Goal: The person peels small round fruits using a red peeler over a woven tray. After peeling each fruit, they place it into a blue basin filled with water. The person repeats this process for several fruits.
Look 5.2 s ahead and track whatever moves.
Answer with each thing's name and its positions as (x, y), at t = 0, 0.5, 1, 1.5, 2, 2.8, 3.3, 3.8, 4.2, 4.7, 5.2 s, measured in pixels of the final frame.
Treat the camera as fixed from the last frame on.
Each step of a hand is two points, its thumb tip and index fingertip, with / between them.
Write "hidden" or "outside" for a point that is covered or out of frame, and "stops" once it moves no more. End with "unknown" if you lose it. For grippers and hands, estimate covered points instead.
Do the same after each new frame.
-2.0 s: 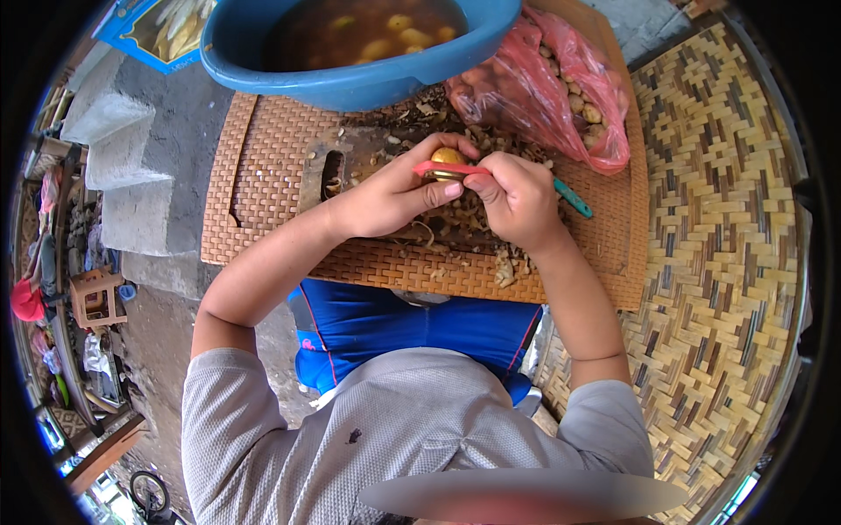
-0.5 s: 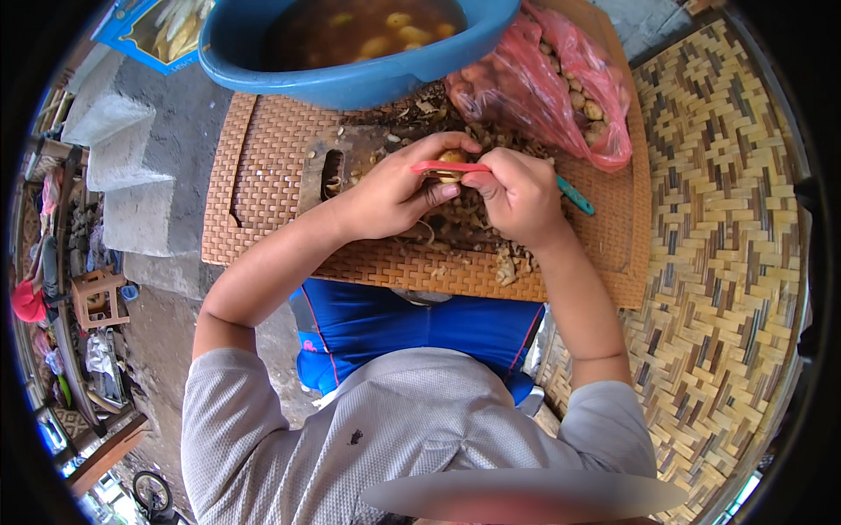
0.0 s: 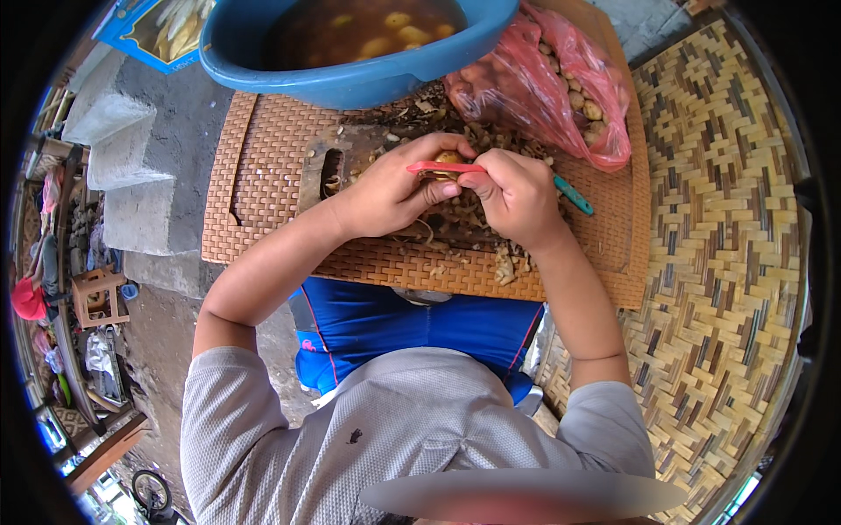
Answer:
red peeler: (449, 168) (452, 164) (460, 155) (480, 136) (485, 134) (453, 155) (451, 158) (449, 163) (461, 158) stops
small round yellow potato-like fruit: (448, 165) (448, 162) (449, 170) (441, 154) (441, 145) (446, 157) stops
left hand: (458, 187)/(466, 146) (458, 185)/(468, 147) (463, 189)/(473, 155) (454, 177)/(464, 129) (449, 164)/(460, 125) (459, 175)/(465, 145) (460, 178)/(465, 147) (457, 183)/(463, 152) (455, 185)/(460, 153) (458, 188)/(468, 151) (463, 179)/(471, 149)
right hand: (460, 175)/(484, 175) (455, 174)/(483, 176) (462, 164)/(483, 170) (485, 149)/(500, 159) (479, 158)/(501, 156) (466, 163)/(481, 170) (465, 167)/(480, 172) (459, 168)/(484, 174) (464, 165)/(487, 172) stops

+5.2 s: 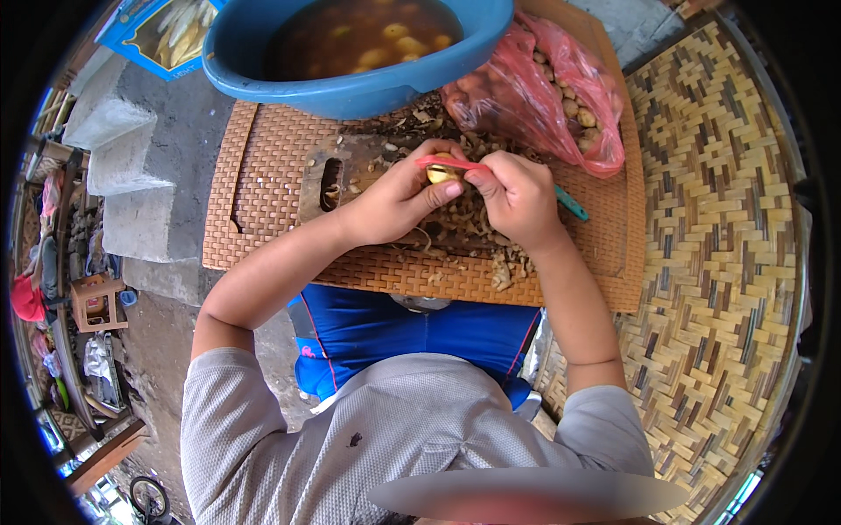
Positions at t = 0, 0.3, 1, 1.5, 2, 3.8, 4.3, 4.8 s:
red peeler: (455, 164) (454, 168) (456, 163) (455, 164) (477, 144) (455, 163) stops
right hand: (461, 171)/(486, 180) (459, 175)/(484, 181) (464, 170)/(483, 175) (461, 173)/(483, 179) (488, 155)/(500, 165) (460, 172)/(481, 181) stops

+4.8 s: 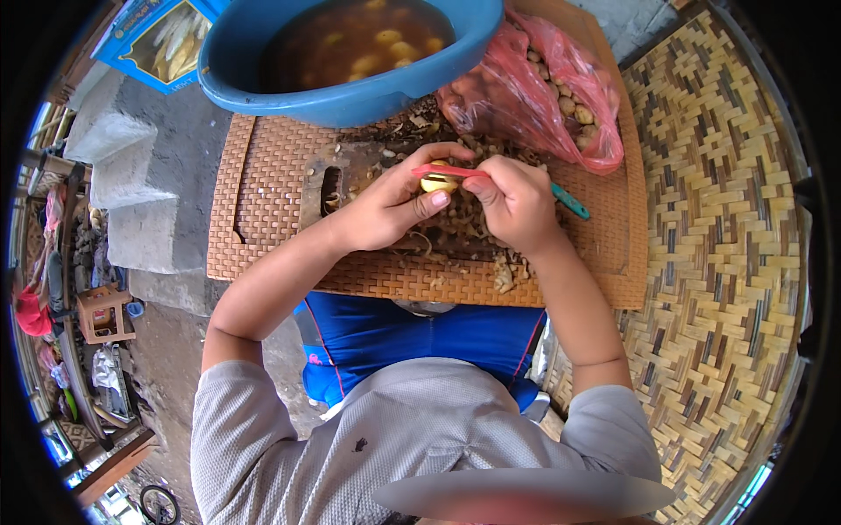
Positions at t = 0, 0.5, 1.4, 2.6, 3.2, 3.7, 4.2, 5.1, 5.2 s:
red peeler: (452, 172) (448, 164) (460, 161) (449, 178) (447, 178) (449, 179) (445, 182) (503, 136) (505, 134)
small round yellow potato-like fruit: (439, 180) (453, 194) (436, 160) (438, 182) (437, 177) (440, 189) (445, 200) (409, 169) (398, 180)
left hand: (454, 197)/(466, 153) (460, 218)/(475, 161) (432, 164)/(453, 136) (445, 196)/(453, 171) (449, 194)/(449, 164) (447, 204)/(455, 177) (444, 210)/(459, 190) (420, 187)/(408, 145) (403, 196)/(401, 157)
right hand: (461, 179)/(482, 184) (460, 169)/(471, 173) (471, 170)/(483, 178) (462, 183)/(489, 193) (456, 186)/(486, 192) (458, 187)/(485, 191) (455, 185)/(484, 192) (505, 145)/(516, 153) (508, 143)/(516, 150)

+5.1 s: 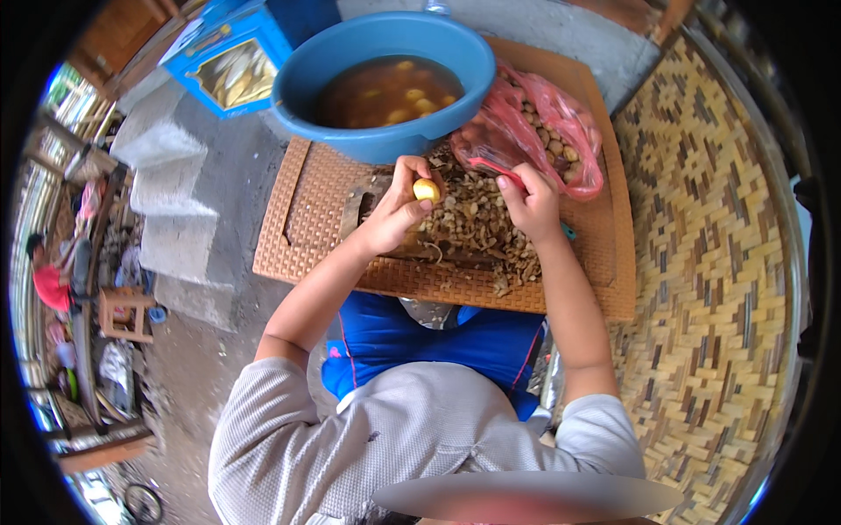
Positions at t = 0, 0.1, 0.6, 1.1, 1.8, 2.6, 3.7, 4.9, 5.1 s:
red peeler: (498, 171) (500, 169) (492, 159) (487, 164) (452, 196) (447, 217) (446, 225) (449, 213) (461, 205)
small round yellow potato-like fruit: (426, 192) (417, 196) (373, 231) (401, 197) (441, 201) (438, 221) (438, 225) (449, 235) (447, 230)
left hand: (433, 203)/(426, 175) (420, 207)/(420, 181) (349, 227)/(380, 220) (385, 195)/(409, 181) (429, 199)/(446, 183) (428, 223)/(446, 205) (444, 234)/(446, 211) (454, 244)/(458, 221) (450, 240)/(453, 215)
right hand: (499, 177)/(509, 184) (502, 176)/(510, 182) (502, 172)/(510, 177) (491, 177)/(499, 180) (463, 207)/(466, 208) (453, 225)/(464, 229) (449, 233)/(471, 231) (456, 218)/(475, 221) (468, 211)/(481, 217)

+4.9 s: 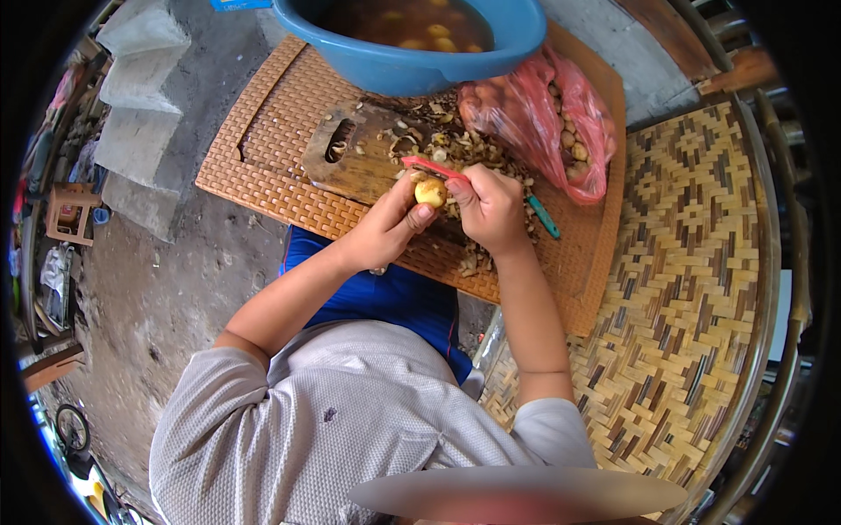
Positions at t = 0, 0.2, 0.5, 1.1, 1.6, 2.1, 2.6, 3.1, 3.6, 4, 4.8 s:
red peeler: (438, 169) (454, 164) (439, 181) (431, 186) (433, 180) (440, 174) (467, 171) (479, 155) (468, 169) (458, 173) (455, 179)
small round yellow potato-like fruit: (430, 193) (428, 187) (429, 186) (426, 191) (426, 192) (438, 195) (456, 170) (463, 164) (455, 162) (450, 173) (445, 178)
left hand: (433, 206)/(443, 180) (430, 199)/(439, 172) (438, 199)/(441, 168) (439, 206)/(446, 181) (438, 208)/(442, 181) (444, 216)/(439, 191) (457, 192)/(468, 160) (466, 183)/(484, 157) (457, 187)/(472, 158) (453, 195)/(468, 171) (449, 194)/(464, 173)
right hand: (445, 178)/(463, 187) (461, 174)/(471, 184) (447, 186)/(464, 197) (437, 193)/(459, 202) (436, 190)/(457, 195) (447, 182)/(467, 193) (471, 178)/(488, 188) (484, 165)/(497, 177) (469, 176)/(483, 185) (457, 182)/(473, 185) (452, 189)/(473, 192)

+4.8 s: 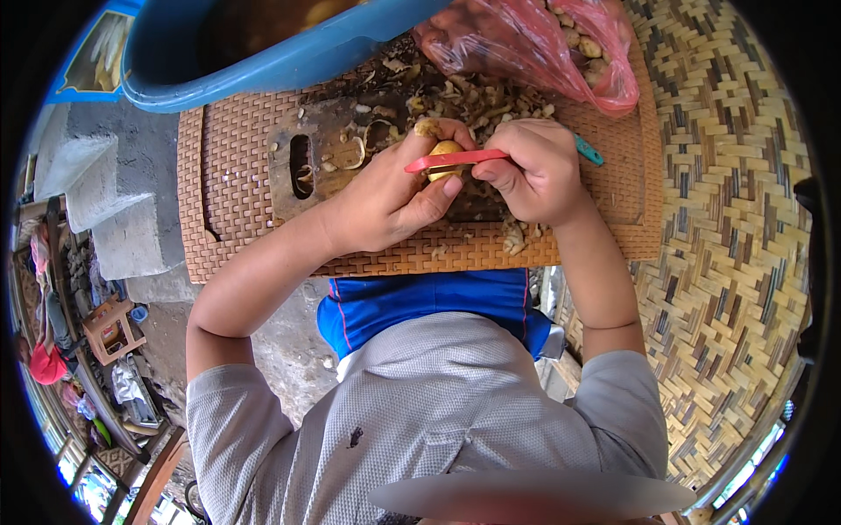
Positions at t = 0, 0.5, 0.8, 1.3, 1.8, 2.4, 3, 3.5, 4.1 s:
red peeler: (459, 159) (451, 170) (453, 158) (464, 155) (455, 155) (449, 146) (462, 128) (475, 126) (455, 136)
small round yellow potato-like fruit: (445, 161) (444, 164) (449, 172) (449, 151) (448, 158) (445, 155) (446, 151) (448, 138) (449, 140)
left hand: (459, 184)/(466, 141) (456, 193)/(460, 149) (459, 199)/(461, 149) (463, 184)/(463, 138) (458, 178)/(458, 133) (448, 173)/(449, 128) (446, 177)/(446, 147) (457, 161)/(451, 124) (459, 165)/(452, 128)
right hand: (461, 179)/(489, 164) (453, 188)/(484, 171) (455, 173)/(481, 163) (467, 173)/(492, 159) (457, 173)/(486, 159) (454, 161)/(479, 152) (459, 147)/(481, 143) (479, 142)/(502, 142) (460, 147)/(485, 144)

